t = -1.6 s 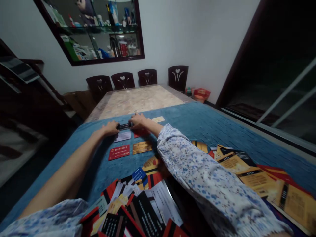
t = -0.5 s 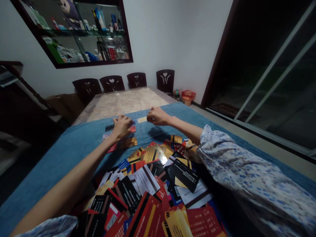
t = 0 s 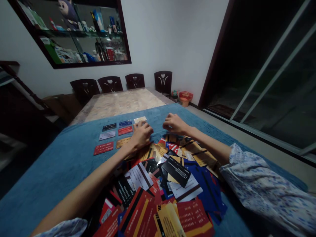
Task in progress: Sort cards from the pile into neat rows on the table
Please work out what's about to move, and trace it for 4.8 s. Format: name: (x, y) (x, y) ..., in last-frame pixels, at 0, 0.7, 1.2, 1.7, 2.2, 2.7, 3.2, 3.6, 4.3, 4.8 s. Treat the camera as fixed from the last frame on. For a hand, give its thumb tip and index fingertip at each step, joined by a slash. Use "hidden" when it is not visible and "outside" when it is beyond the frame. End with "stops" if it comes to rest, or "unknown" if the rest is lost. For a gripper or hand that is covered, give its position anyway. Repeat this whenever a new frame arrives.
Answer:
shiny gold card: hidden (172, 139) (172, 139) (169, 137) (164, 134) (163, 134) (165, 133) (163, 129) stops
left hand: (149, 133)/(153, 134) (167, 139)/(168, 140) (173, 140)/(169, 136) (167, 134)/(163, 132) (161, 130)/(156, 130) (159, 131)/(158, 131) (162, 130)/(163, 134) (158, 129)/(161, 128) (157, 133)/(163, 126) (156, 130)/(162, 124)
right hand: (164, 127)/(164, 129) (175, 136)/(174, 137) (176, 135)/(173, 136) (175, 135)/(174, 136) (167, 137)/(169, 136) (167, 138)/(167, 136) (169, 132)/(167, 134) (170, 127)/(167, 129) (172, 131)/(167, 125) (171, 131)/(166, 123)

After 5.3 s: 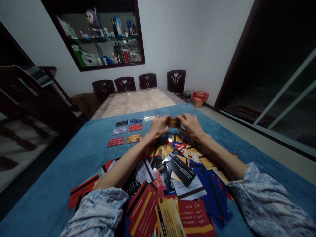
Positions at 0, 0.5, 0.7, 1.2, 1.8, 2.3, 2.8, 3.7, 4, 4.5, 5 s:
shiny gold card: (173, 122) (163, 125) (155, 126) (138, 131) (132, 138) (132, 139) (133, 138) (137, 136) stops
left hand: (166, 126)/(170, 119) (155, 131)/(161, 121) (148, 131)/(153, 122) (132, 136)/(137, 128) (127, 144)/(130, 140) (127, 144)/(128, 142) (129, 143)/(130, 141) (136, 139)/(139, 137) (158, 141)/(162, 136) (187, 152)/(196, 149) (191, 148)/(194, 145)
right hand: (179, 126)/(176, 118) (169, 129)/(167, 121) (162, 130)/(161, 122) (146, 135)/(144, 127) (139, 142)/(140, 137) (140, 142)/(141, 138) (140, 141)/(140, 137) (169, 131)/(166, 128) (182, 132)/(178, 130) (199, 139)/(195, 137) (197, 139)/(194, 136)

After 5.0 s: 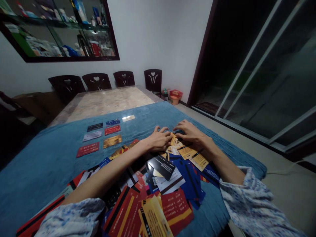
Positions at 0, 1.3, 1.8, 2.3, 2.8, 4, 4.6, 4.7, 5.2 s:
yellow card with black stripe: (175, 141) (172, 137) (170, 130) (168, 128) (167, 129) (153, 128) (133, 125) (130, 125) (129, 125)
left hand: (170, 144)/(172, 140) (164, 140)/(165, 141) (160, 131)/(165, 133) (160, 129)/(166, 126) (160, 132)/(164, 127) (147, 136)/(149, 128) (129, 132)/(130, 128) (127, 132)/(128, 129) (126, 132)/(125, 131)
right hand: (175, 134)/(172, 132) (172, 140)/(170, 137) (173, 129)/(170, 131) (175, 130)/(168, 124) (174, 132)/(167, 125) (159, 132)/(156, 124) (140, 128)/(140, 125) (138, 128)/(137, 125) (136, 128)/(135, 126)

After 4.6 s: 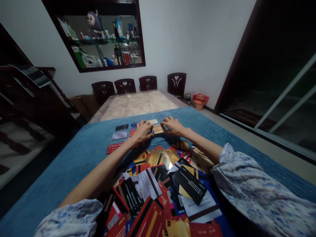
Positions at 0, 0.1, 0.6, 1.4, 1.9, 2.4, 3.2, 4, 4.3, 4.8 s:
black card with white text: hidden hidden hidden hidden (201, 144) (201, 144) (202, 143) (207, 143) (206, 141) (201, 137)
left hand: (152, 135)/(153, 131) (150, 135)/(151, 131) (149, 135)/(147, 133) (150, 134)/(148, 133) (149, 134)/(148, 132) (150, 132)/(152, 131) (191, 146)/(194, 143) (200, 147)/(196, 148) (195, 140)/(196, 144) (188, 138)/(196, 134)
right hand: (163, 132)/(163, 129) (161, 132)/(161, 129) (159, 132)/(157, 129) (159, 131)/(159, 129) (168, 128)/(165, 126) (182, 129)/(177, 128) (212, 144)/(198, 138) (210, 143)/(201, 142) (208, 138)/(201, 138) (207, 137)/(200, 132)

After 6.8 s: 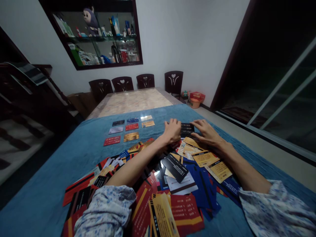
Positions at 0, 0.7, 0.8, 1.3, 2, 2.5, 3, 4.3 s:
black card with white text: (187, 130) (168, 133) (164, 134) (142, 130) (120, 124) stops
left hand: (179, 133)/(180, 127) (161, 137)/(163, 131) (158, 137)/(159, 131) (138, 136)/(141, 130) (118, 130)/(121, 124) (114, 127)/(117, 124) (114, 128)/(118, 126) (114, 129)/(116, 127)
right hand: (191, 133)/(187, 124) (174, 136)/(171, 129) (171, 136)/(168, 129) (151, 134)/(148, 127) (129, 128)/(129, 123) (124, 125)/(125, 121) stops

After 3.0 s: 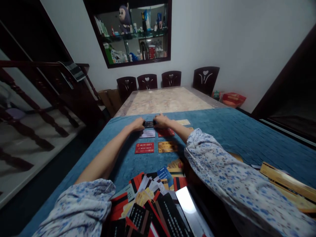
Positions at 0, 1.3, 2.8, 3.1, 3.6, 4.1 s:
left hand: (142, 128)/(146, 126) (142, 129)/(144, 127) (187, 140)/(192, 137) (210, 151)/(218, 150) (222, 157)/(239, 159) (215, 156)/(229, 152)
right hand: (154, 128)/(154, 124) (154, 128)/(153, 122) (222, 141)/(220, 144) (235, 147)/(232, 150) (239, 152)/(233, 153) (236, 151)/(229, 151)

